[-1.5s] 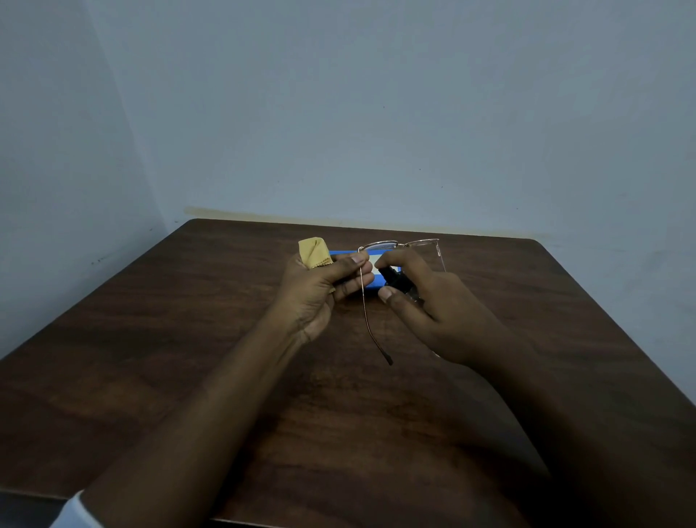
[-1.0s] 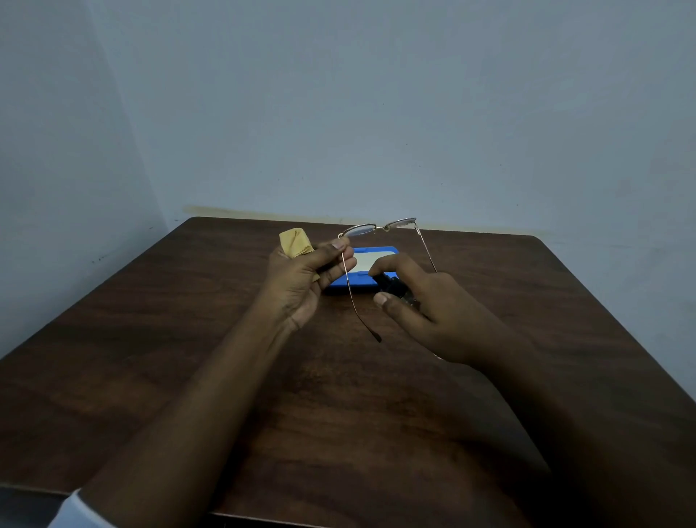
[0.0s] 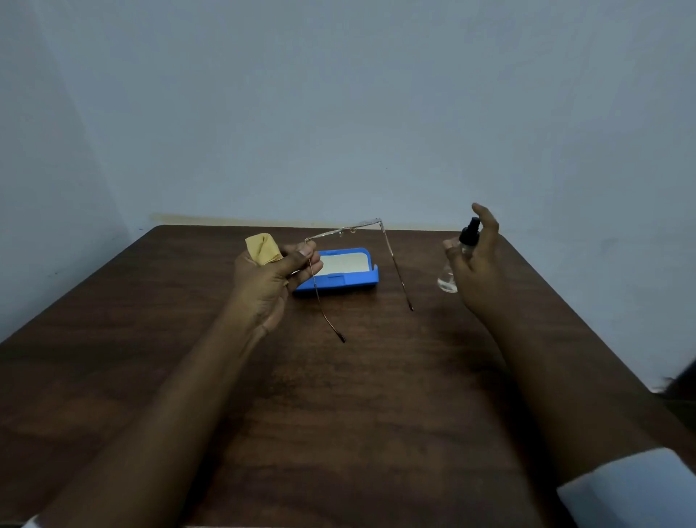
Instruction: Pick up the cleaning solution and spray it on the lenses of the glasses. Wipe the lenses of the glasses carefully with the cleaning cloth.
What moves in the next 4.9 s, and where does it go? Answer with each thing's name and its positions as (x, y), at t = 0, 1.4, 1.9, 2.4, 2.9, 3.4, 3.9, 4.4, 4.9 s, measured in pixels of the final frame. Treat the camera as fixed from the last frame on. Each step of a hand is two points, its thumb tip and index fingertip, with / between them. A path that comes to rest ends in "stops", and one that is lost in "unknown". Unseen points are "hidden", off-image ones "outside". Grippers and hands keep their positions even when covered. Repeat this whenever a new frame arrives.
round pink-framed glasses: (346, 230) (350, 257) (368, 242) (359, 238) (372, 207) (355, 224) (345, 229) (353, 244) (353, 245)
yellow cleaning cloth: (263, 249) (329, 237) (438, 258) (432, 286) (429, 275) (418, 289) (414, 280) (389, 247) (419, 256)
left hand: (310, 255)/(300, 258) (330, 264)/(312, 260) (324, 255)/(317, 240) (318, 251)/(309, 235) (347, 229)/(367, 253) (363, 232)/(372, 223) (351, 231)/(357, 221) (361, 244)/(370, 236) (356, 247)/(364, 239)
right hand: (451, 243)/(469, 207) (341, 212)/(344, 220) (440, 243)/(436, 246) (408, 255)/(401, 260) (419, 240)/(404, 243) (399, 260)/(389, 262) (404, 260)/(392, 250) (409, 258)/(392, 242) (433, 234)/(425, 229)

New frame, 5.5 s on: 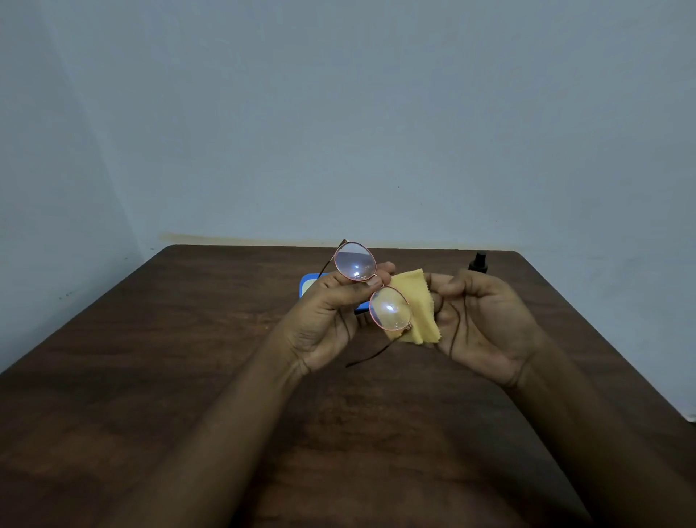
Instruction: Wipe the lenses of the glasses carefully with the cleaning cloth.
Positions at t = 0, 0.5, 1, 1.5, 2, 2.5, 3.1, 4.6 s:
yellow cleaning cloth: (414, 307) (417, 301) (401, 311) (398, 317) (397, 312) (393, 313) (399, 316) (405, 324)
left hand: (380, 284)/(392, 275) (376, 281)/(390, 277) (386, 291)/(396, 281) (389, 294)/(398, 285) (391, 292)/(397, 284) (387, 293)/(396, 287) (382, 292)/(394, 283) (387, 296)/(397, 282)
right hand: (436, 293)/(390, 287) (422, 288)/(409, 282) (397, 316)/(401, 281) (388, 317)/(390, 303) (387, 313)/(391, 309) (390, 315)/(388, 310) (402, 287)/(389, 305) (394, 296)/(400, 312)

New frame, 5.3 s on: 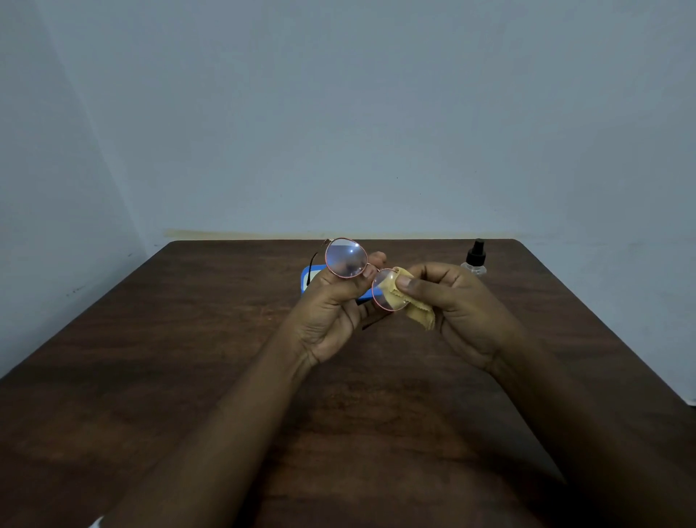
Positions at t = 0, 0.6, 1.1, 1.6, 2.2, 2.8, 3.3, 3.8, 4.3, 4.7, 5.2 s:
round pink-framed glasses: (370, 272) (382, 281) (375, 276) (375, 277) (374, 277) (371, 274) (364, 266) (358, 261) (346, 253) (350, 257) (392, 269)
yellow cleaning cloth: (412, 297) (405, 301) (405, 296) (409, 297) (411, 297) (412, 293) (387, 272) (444, 268) (389, 301) (388, 292) (416, 278)
left hand: (376, 272)/(384, 261) (387, 282)/(397, 276) (383, 276)/(391, 270) (388, 276)/(392, 269) (387, 277)/(391, 270) (381, 277)/(390, 269) (374, 269)/(378, 263) (376, 268)/(367, 258) (358, 256)/(357, 248) (363, 261)/(356, 253) (399, 279)/(395, 261)
right hand: (399, 279)/(393, 287) (390, 288)/(395, 294) (392, 293)/(397, 293) (394, 291)/(398, 298) (395, 289)/(400, 296) (400, 281)/(403, 290) (396, 285)/(387, 264) (453, 246)/(442, 256) (407, 281)/(382, 278) (398, 283)/(384, 271) (421, 265)/(407, 263)

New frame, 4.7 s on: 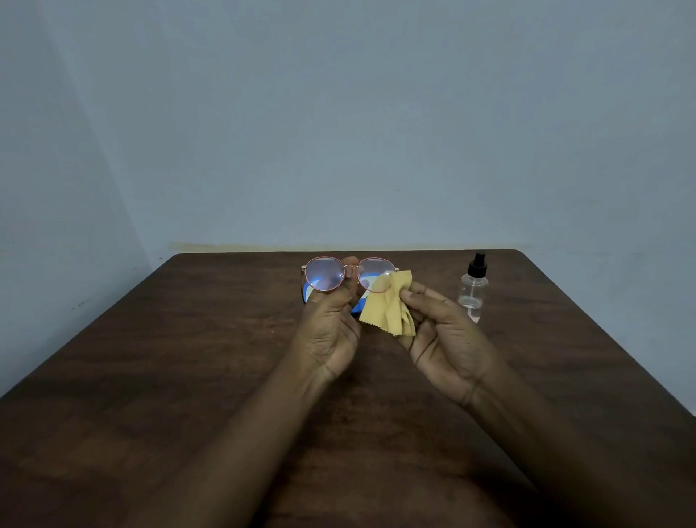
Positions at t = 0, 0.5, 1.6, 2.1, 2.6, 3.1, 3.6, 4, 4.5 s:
round pink-framed glasses: (351, 270) (393, 282) (374, 282) (378, 284) (378, 286) (380, 287) (374, 285) (378, 289) (382, 294)
yellow cleaning cloth: (389, 305) (417, 290) (424, 290) (427, 297) (431, 306) (427, 310) (412, 324) (418, 308) (417, 300)
left hand: (365, 274)/(357, 266) (400, 292)/(397, 274) (370, 279)/(371, 295) (372, 280)/(376, 294) (375, 280)/(379, 295) (373, 285)/(379, 297) (369, 282)/(370, 301) (373, 283)/(375, 301) (377, 289)/(373, 311)
right hand: (399, 297)/(385, 284) (422, 278)/(408, 275) (437, 279)/(413, 275) (425, 283)/(411, 279) (417, 298)/(416, 288) (415, 296)/(414, 289) (414, 306)/(414, 289) (419, 296)/(424, 278) (438, 318)/(421, 273)

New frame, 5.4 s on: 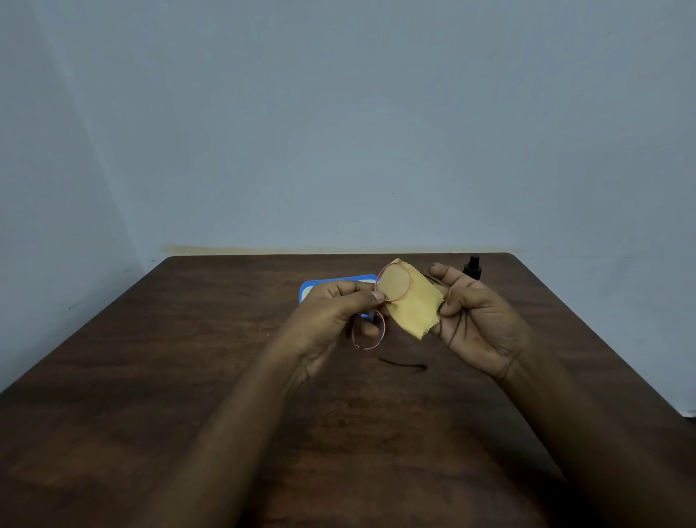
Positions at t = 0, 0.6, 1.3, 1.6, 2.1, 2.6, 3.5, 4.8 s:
round pink-framed glasses: (380, 302) (374, 299) (392, 303) (391, 307) (394, 314) (394, 314) (393, 318) (387, 314)
left hand: (378, 298)/(385, 301) (372, 293)/(372, 307) (389, 295)/(380, 296) (389, 304)/(388, 314) (390, 311)/(393, 317) (393, 310)/(392, 316) (392, 315)/(390, 320) (387, 309)/(382, 316)
right hand: (440, 315)/(427, 273) (441, 299)/(434, 263) (412, 286)/(428, 267) (400, 304)/(419, 264) (397, 297)/(418, 269) (408, 297)/(413, 270) (404, 297)/(413, 274) (392, 307)/(410, 272)

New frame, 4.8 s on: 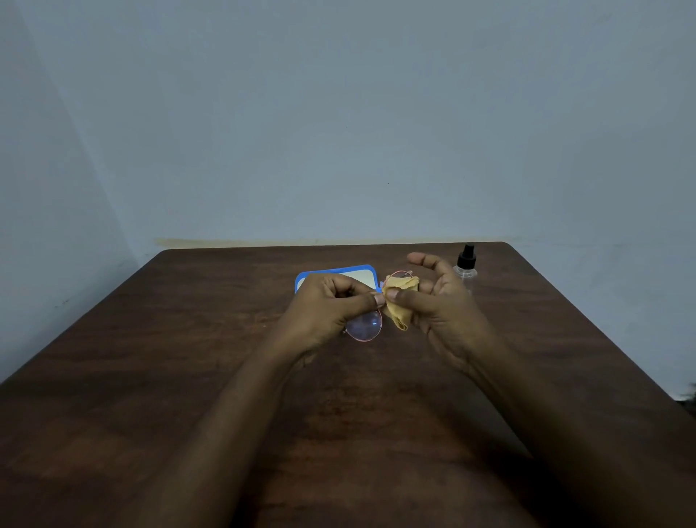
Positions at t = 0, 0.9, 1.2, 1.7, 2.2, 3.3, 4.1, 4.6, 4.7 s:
round pink-framed glasses: (382, 303) (359, 273) (352, 267) (370, 268) (377, 273) (412, 246) (395, 255) (394, 258) (385, 266)
yellow cleaning cloth: (401, 299) (409, 287) (406, 298) (399, 298) (394, 308) (412, 274) (408, 282) (408, 281) (402, 287)
left hand: (382, 298)/(377, 305) (355, 269)/(357, 281) (354, 269)/(358, 272) (368, 271)/(369, 278) (374, 277)/(380, 278) (378, 297)/(388, 288) (393, 307)/(401, 295) (374, 276)/(381, 273) (371, 265)/(376, 268)
right hand: (387, 295)/(405, 261) (406, 281)/(416, 259) (404, 287)/(407, 270) (409, 282)/(396, 264) (384, 294)/(394, 262) (413, 271)/(420, 243) (399, 283)/(405, 248) (402, 283)/(404, 260) (395, 290)/(398, 270)

